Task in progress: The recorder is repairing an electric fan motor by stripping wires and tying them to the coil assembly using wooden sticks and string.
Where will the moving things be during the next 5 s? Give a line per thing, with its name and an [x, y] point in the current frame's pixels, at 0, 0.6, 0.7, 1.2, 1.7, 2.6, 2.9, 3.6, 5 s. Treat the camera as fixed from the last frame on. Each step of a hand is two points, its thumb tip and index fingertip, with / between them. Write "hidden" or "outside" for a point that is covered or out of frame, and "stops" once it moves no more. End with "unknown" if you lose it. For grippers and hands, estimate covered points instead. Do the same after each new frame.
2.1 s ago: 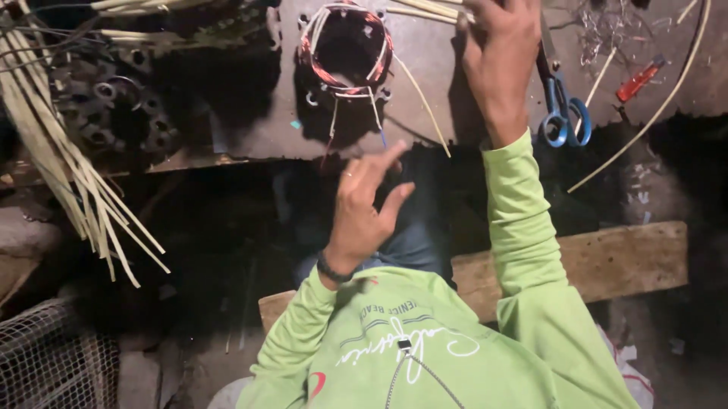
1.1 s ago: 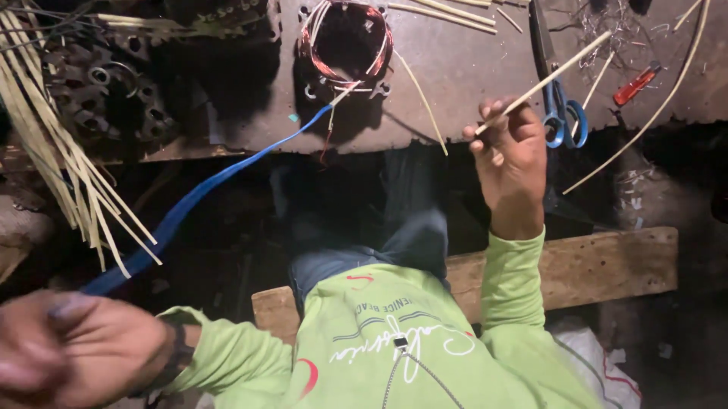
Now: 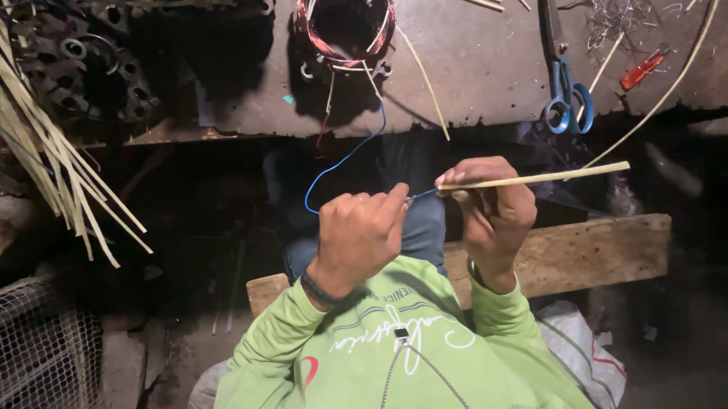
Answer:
blue lead wire: [316, 182] [329, 186] [337, 181] [354, 162] [363, 152] [362, 152] [365, 148] [372, 138] [522, 278]
cream insulating sleeve: [535, 178] [511, 176] [508, 182] [509, 205] [524, 207] [521, 206] [523, 207] [511, 210] [465, 179]
left hand: [405, 205]/[404, 190] [403, 206]/[404, 189] [409, 207]/[410, 193] [428, 207]/[419, 203] [430, 201]/[431, 184] [436, 204]/[430, 205] [443, 204]/[429, 203] [439, 205]/[423, 202] [600, 402]/[608, 387]
right hand: [450, 184]/[462, 181] [443, 191]/[444, 185] [440, 193]/[442, 187] [459, 208]/[453, 193] [463, 191]/[465, 188] [461, 201]/[462, 191] [467, 199]/[466, 189] [458, 196]/[458, 189] [421, 131]/[429, 126]

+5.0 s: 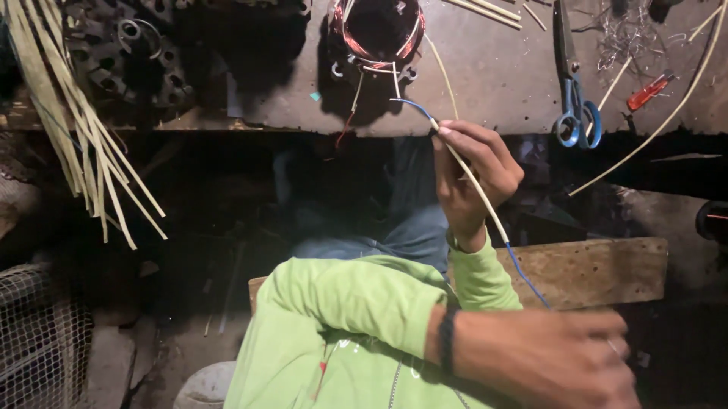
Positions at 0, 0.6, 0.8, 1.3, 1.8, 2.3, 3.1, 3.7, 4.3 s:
blue lead wire: [526, 278] [484, 257] [485, 252] [486, 246] [483, 236] [505, 183] hidden hidden hidden
red lead wire: [342, 136] [342, 136] [342, 136] [342, 136] [342, 136] [342, 136] [225, 187] [207, 179] [347, 159]
cream insulating sleeve: [474, 182] [466, 173] [451, 162] [437, 145] [431, 131] [437, 98] [422, 100] stops
cream insulating sleeve: hidden hidden hidden hidden hidden hidden outside [537, 43] [540, 132]
left hand: [597, 399]/[605, 385] [502, 335]/[500, 320] [526, 344]/[517, 332] [525, 347]/[520, 334] [532, 342]/[524, 329] [544, 292]/[590, 280] [179, 289]/[185, 249] [19, 310]/[28, 311] [404, 197]/[420, 176]
right hand: [437, 131]/[447, 126] [439, 134]/[452, 131] [424, 122]/[436, 121] [412, 110]/[427, 108] [407, 95]/[420, 94] [463, 122]/[447, 119] [500, 15]/[507, 6] [502, 67]/[504, 71] [477, 157]/[482, 145]

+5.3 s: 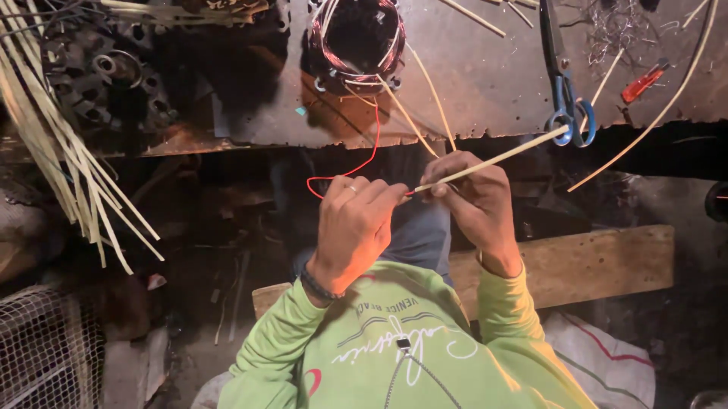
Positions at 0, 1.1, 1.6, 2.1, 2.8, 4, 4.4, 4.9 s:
red lead wire: [347, 173] [370, 172] [395, 160] [389, 150] [394, 191] [533, 274] [535, 274] [526, 267]
cream insulating sleeve: [495, 160] [483, 209] [529, 213] [511, 223] [480, 278] [424, 175] [426, 172] [411, 169]
left hand: [394, 203]/[402, 189] [411, 206]/[403, 152] [420, 220]/[411, 208] [429, 216]/[421, 212] [597, 406]/[607, 379] outside/[630, 401] outside/[642, 401] outside/[634, 399]
right hand: [433, 185]/[434, 182] [420, 206]/[423, 199] [459, 217]/[450, 201] [459, 224]/[445, 203] [441, 244]/[444, 232] [396, 136]/[412, 124] [399, 133]/[408, 133] [378, 131]/[391, 130]

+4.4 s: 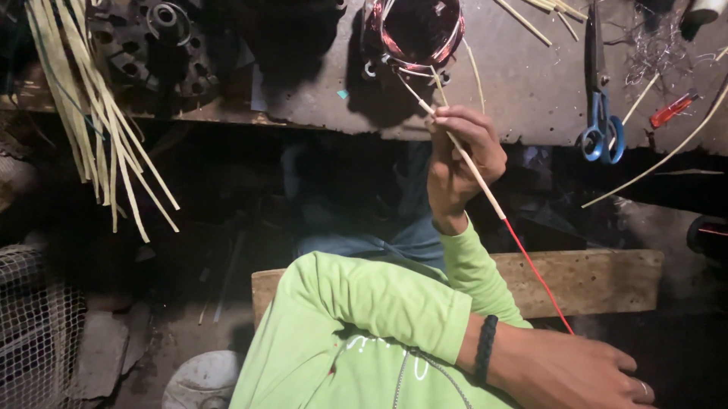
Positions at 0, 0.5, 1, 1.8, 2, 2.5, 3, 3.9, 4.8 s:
copper-wound motor stator: [414, 31] [414, 31] [414, 31] [414, 31] [414, 31] [445, 28] [415, 36] [400, 39] [400, 39]
red lead wire: [538, 276] [529, 269] [534, 274] [528, 262] [528, 258] [450, 169] [459, 176] stops
cream insulating sleeve: [439, 89] [439, 89] [439, 89] [439, 89] [439, 89] [439, 89] [439, 89] [454, 132] [424, 89]
cream insulating sleeve: [464, 157] [449, 152] [451, 152] [435, 133] stops
cream insulating sleeve: [477, 77] [477, 77] [477, 77] [477, 77] [477, 77] [477, 77] [473, 76] [422, 83] [423, 80]
left hand: outside/[627, 406] outside/[619, 404] outside/[611, 399] outside/[617, 395] [617, 408]/[624, 395] [439, 26]/outside [435, 67]/outside [393, 117]/[396, 120] [388, 111]/[396, 116]
right hand: [432, 117]/[443, 117] [411, 113]/[425, 113] [425, 121]/[440, 119] [410, 105]/[422, 102] [411, 103]/[423, 99] [466, 173]/[467, 162] [490, 128]/[490, 106] [440, 100]/[440, 95] [437, 76]/[457, 46]

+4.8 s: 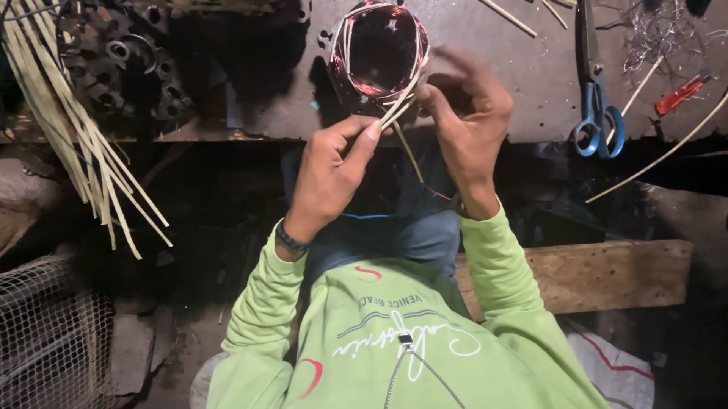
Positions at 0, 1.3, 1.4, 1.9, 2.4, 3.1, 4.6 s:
red lead wire: [438, 193] [438, 193] [438, 193] [418, 192] [399, 191] [404, 199] hidden
cream insulating sleeve: [400, 107] [417, 92] [415, 92] [426, 93] [434, 89] [430, 91] [392, 113]
cream insulating sleeve: [407, 150] [407, 150] [407, 150] [420, 134] [404, 134] [409, 135] [388, 119]
cream insulating sleeve: [402, 95] [422, 79] [418, 77] [418, 82] [424, 80] [422, 81] [391, 105]
left hand: [373, 128]/[384, 130] [400, 104]/[401, 96] [399, 104]/[400, 97] [397, 106]/[400, 101] [403, 109]/[403, 99] [402, 113]/[404, 102] [365, 128]/[353, 117]
right hand: [422, 86]/[439, 54] [429, 107]/[425, 86] [425, 102]/[428, 81] [412, 128]/[417, 121] [418, 105]/[421, 99] [425, 114]/[434, 99] [408, 101]/[403, 93]

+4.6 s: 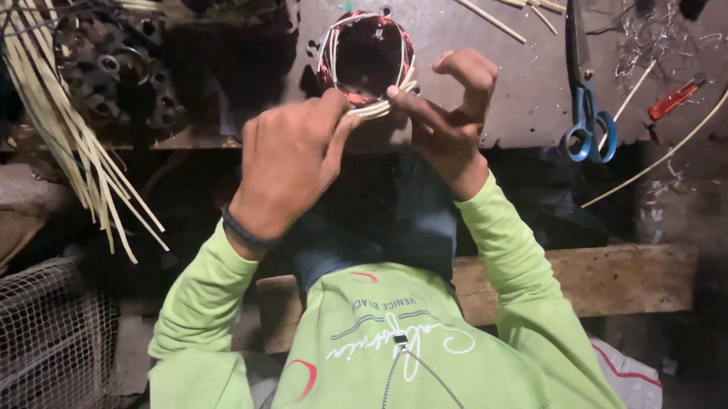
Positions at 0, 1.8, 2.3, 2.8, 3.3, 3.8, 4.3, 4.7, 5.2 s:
copper-wound motor stator: [365, 61] [386, 78] [383, 78] [381, 77] [372, 79] [373, 80] [378, 83] [382, 82] [380, 72]
blue lead wire: hidden [315, 145] [311, 144] [311, 147] [300, 148] [299, 142] [300, 146] [298, 148] hidden
cream insulating sleeve: [375, 109] [414, 117] [411, 117] [408, 115] [401, 113] [405, 114] [409, 118] [400, 124] [408, 110]
cream insulating sleeve: [373, 115] [420, 122] [418, 123] [415, 123] [407, 121] [409, 121] [413, 124] [399, 130] [412, 116]
cream insulating sleeve: [381, 103] [417, 107] [415, 107] [412, 106] [405, 103] [408, 104] [412, 108] [414, 110] [412, 99]
left hand: [356, 127]/[344, 116] [397, 128]/[397, 120] [396, 128]/[396, 120] [393, 125]/[391, 118] [385, 126]/[385, 119] [391, 127]/[390, 120] [396, 130]/[395, 121] [394, 131]/[394, 117] [388, 129]/[391, 123]

